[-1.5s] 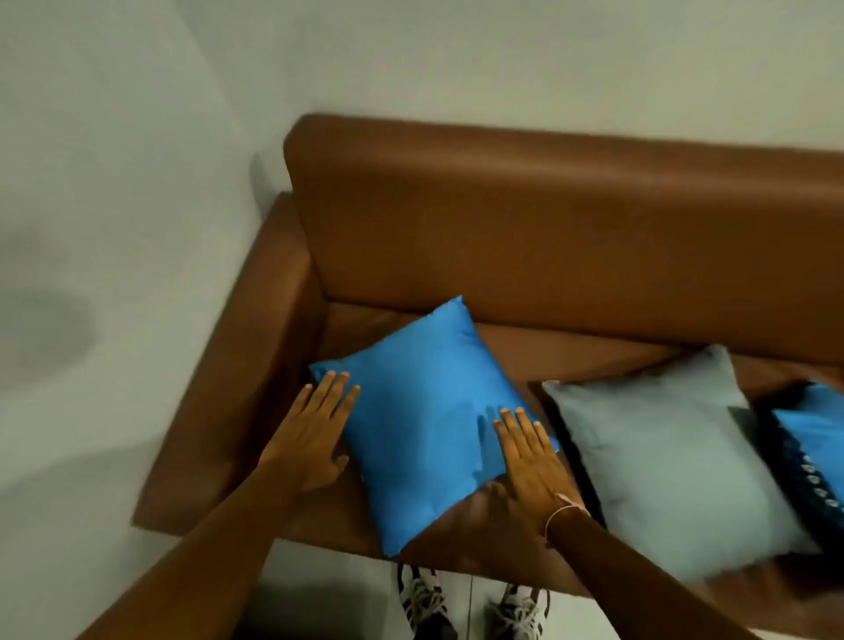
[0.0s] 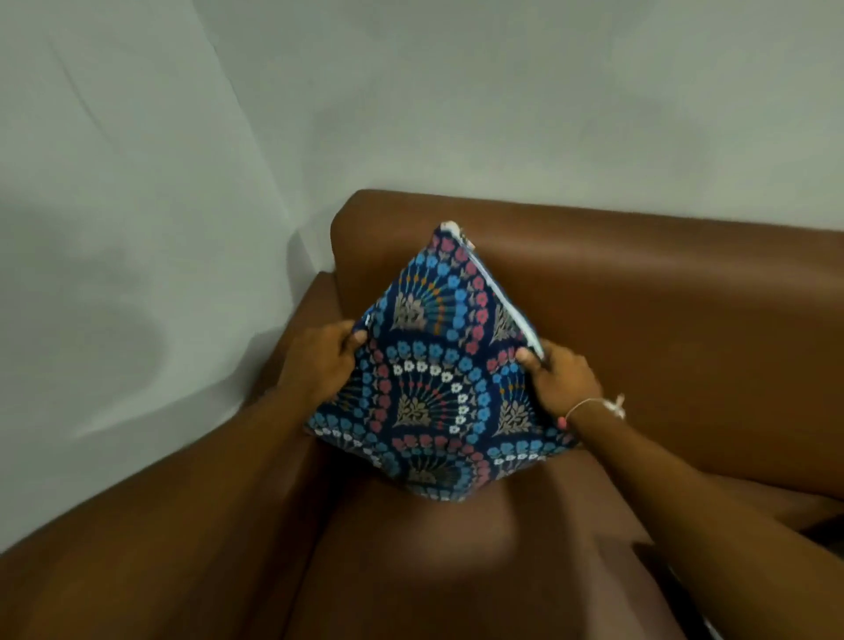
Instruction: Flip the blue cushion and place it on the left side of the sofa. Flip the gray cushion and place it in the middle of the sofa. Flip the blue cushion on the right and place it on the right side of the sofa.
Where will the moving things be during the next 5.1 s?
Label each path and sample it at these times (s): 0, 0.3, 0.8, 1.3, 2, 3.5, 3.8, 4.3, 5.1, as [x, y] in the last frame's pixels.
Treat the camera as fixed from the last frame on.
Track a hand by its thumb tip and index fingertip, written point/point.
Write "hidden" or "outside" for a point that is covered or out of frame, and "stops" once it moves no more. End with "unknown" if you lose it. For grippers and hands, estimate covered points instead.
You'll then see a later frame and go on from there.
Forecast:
blue cushion with navy fan-patterned side: [435, 376] [432, 373] [379, 360] stops
left hand: [364, 321]/[359, 336] [366, 323]/[368, 318] [640, 621]/[637, 533] outside/[805, 614] [654, 520]/[641, 487] outside outside outside outside
right hand: [517, 343]/[519, 343] [509, 352]/[533, 363] outside/[808, 618] outside outside outside outside outside outside

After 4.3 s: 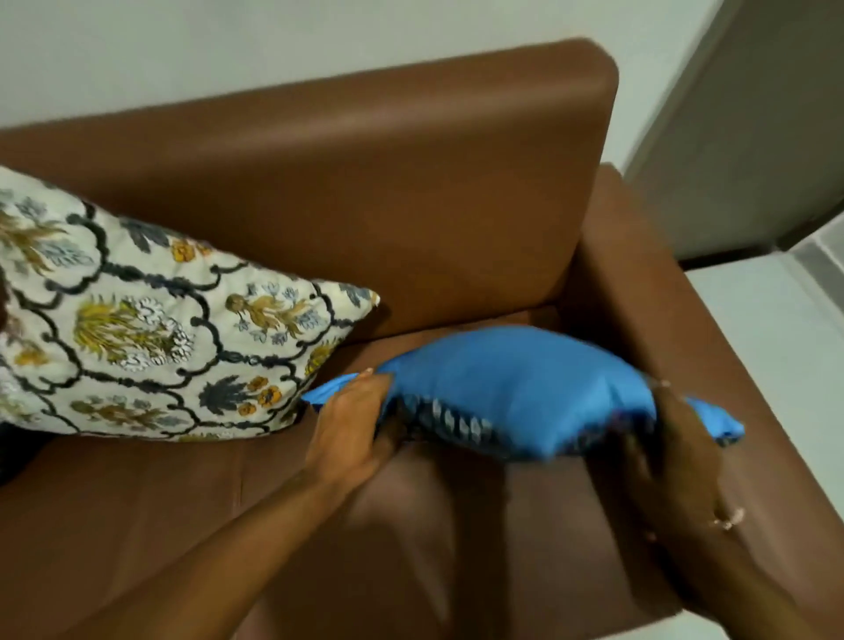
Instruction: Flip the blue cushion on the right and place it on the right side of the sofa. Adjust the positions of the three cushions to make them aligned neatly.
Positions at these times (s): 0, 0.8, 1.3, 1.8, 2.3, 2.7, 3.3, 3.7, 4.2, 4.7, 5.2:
blue cushion with navy fan-patterned side: [11, 453] [11, 453] [11, 453] outside outside outside outside outside outside outside hidden
gray cushion with cream floral side: [139, 330] [139, 330] [139, 330] [139, 330] [139, 330] [139, 330] [146, 335] [148, 298] [148, 321] [132, 328] [132, 328]
blue cushion with navy fan-patterned side: [521, 396] [496, 258] [466, 266] [466, 266] [466, 266] [466, 266] [466, 266] [466, 266] [466, 266] [469, 258] [507, 247]
left hand: [397, 413]/[403, 383] [431, 247]/[396, 229] [52, 212]/outside outside outside outside [86, 417]/[33, 324] [64, 352]/[1, 280] [80, 376]/[5, 285] [402, 339]/[349, 247] [432, 287]/[394, 215]
right hand: [623, 420]/[634, 380] [570, 205]/[582, 199] [200, 145]/[253, 88] outside outside outside [223, 378]/[263, 261] [238, 321]/[269, 275] [251, 350]/[270, 269] [528, 275]/[587, 177] [556, 284]/[584, 237]

